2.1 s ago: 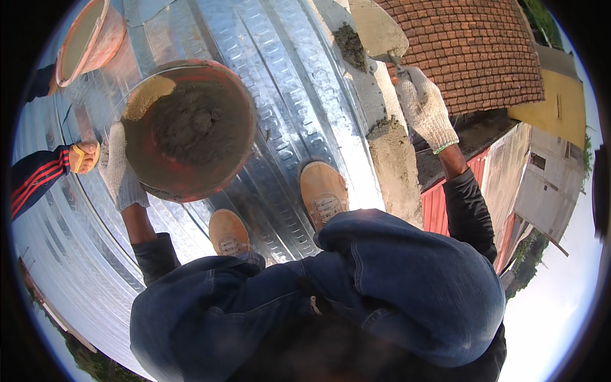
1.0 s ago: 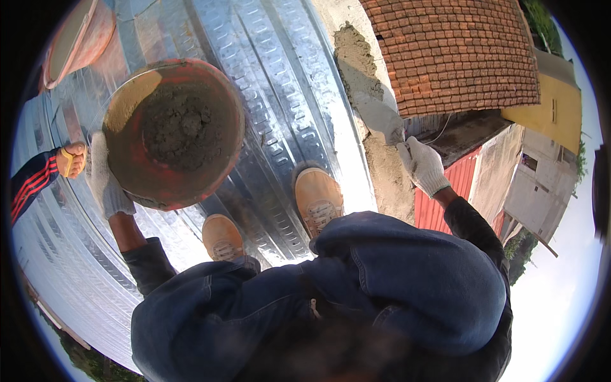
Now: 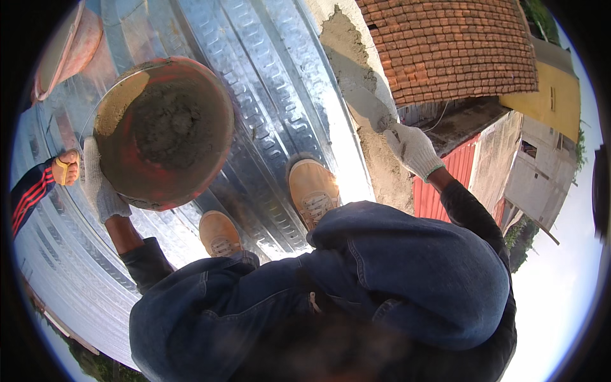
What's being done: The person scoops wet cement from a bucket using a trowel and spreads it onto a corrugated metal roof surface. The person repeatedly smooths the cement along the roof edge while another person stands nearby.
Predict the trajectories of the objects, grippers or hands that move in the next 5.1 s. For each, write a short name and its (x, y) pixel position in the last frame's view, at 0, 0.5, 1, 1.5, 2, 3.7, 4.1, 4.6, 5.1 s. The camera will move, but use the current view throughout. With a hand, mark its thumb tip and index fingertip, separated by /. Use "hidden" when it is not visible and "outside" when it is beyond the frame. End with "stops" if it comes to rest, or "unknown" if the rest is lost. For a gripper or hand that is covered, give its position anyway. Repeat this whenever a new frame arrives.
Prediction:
orange bucket of dark mortar: (163, 134) (191, 138) (192, 150) (182, 135) (177, 133) (183, 135) (185, 137) (183, 139) (185, 134)
metal masonry trowel: (368, 107) (365, 117) (224, 122) (192, 167) (354, 67) (373, 99) (349, 31) (337, 22) (368, 101)
left hand: (93, 155)/(96, 142) (131, 129)/(137, 132) (150, 146)/(146, 142) (113, 158)/(112, 145) (107, 149)/(108, 137) (110, 149)/(114, 137) (115, 148)/(115, 135) (115, 152)/(113, 140) (115, 146)/(114, 133)
right hand: (387, 132)/(395, 135) (388, 155)/(398, 154) (266, 129)/(279, 119) (234, 183)/(252, 171) (358, 133)/(364, 125) (394, 129)/(403, 129) (382, 48)/(390, 47) (369, 42)/(378, 44) (395, 126)/(402, 128)

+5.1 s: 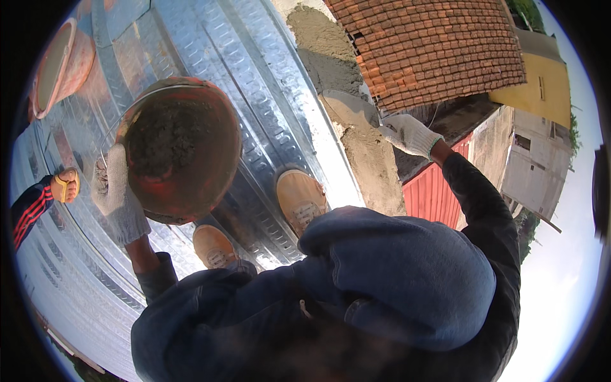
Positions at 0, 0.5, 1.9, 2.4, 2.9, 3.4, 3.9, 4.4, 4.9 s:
metal masonry trowel: (353, 110) (371, 148) (370, 152) (327, 156) (319, 120) (218, 106) (203, 171) (260, 139) (362, 39)
left hand: (113, 161)/(113, 149) (122, 155)/(128, 152) (114, 163)/(113, 152) (118, 155)/(117, 146) (128, 151)/(131, 151) (136, 146)/(141, 151) (133, 160)/(134, 157) (113, 160)/(115, 151) (121, 153)/(123, 149)
right hand: (380, 132)/(388, 134) (386, 167)/(390, 164) (385, 176)/(395, 178) (351, 182)/(357, 195) (338, 153)/(344, 168) (267, 138)/(248, 117) (251, 187)/(253, 176) (304, 182)/(313, 166) (368, 95)/(374, 84)

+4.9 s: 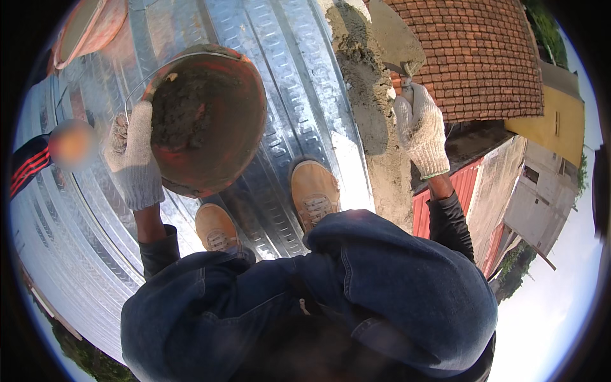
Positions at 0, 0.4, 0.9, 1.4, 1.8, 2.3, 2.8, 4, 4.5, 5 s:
orange bucket of dark mortar: (203, 120) (202, 121) (199, 119) (200, 121) (194, 121) (192, 124) (184, 128) (203, 120) (205, 115) (202, 119)
metal masonry trowel: (398, 42) (364, 73) (380, 118) (355, 28) (378, 88) (381, 98) (354, 23) (398, 67) (407, 106) (224, 70)
left hand: (138, 115)/(140, 111) (134, 113)/(136, 107) (131, 113)/(133, 107) (124, 121)/(125, 110) (121, 123)/(123, 113) (118, 129)/(118, 116) (105, 135)/(104, 123) (141, 112)/(144, 108) (133, 106)/(136, 107) (145, 95)/(148, 117)
right hand: (397, 97)/(403, 88) (385, 99)/(392, 103) (398, 145)/(407, 146) (375, 47)/(387, 49) (406, 112)/(414, 114) (407, 115)/(418, 117) (379, 44)/(389, 44) (419, 84)/(413, 97) (421, 126)/(418, 136) (274, 104)/(266, 88)

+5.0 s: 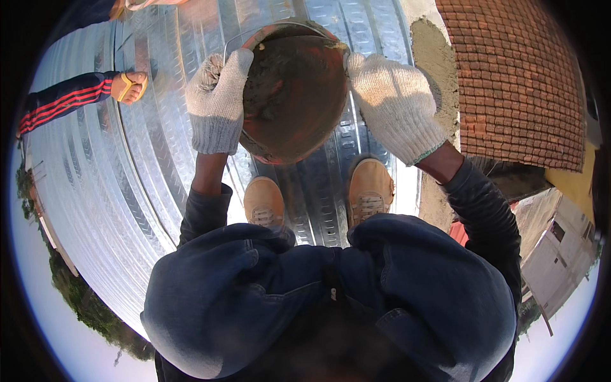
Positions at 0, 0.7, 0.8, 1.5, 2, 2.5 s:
metal masonry trowel: (320, 53) (311, 69) (318, 80) (319, 96) (306, 120) (299, 135)
left hand: (239, 52)/(234, 74) (262, 50)/(260, 59) (260, 53)/(260, 60) (257, 76)/(255, 71) (247, 78)/(245, 78) (227, 75)/(231, 75)
right hand: (360, 98)/(357, 81) (361, 111)/(358, 98) (362, 124)/(360, 112) (357, 123)/(374, 121) (346, 151)/(358, 144) (340, 180)/(350, 173)

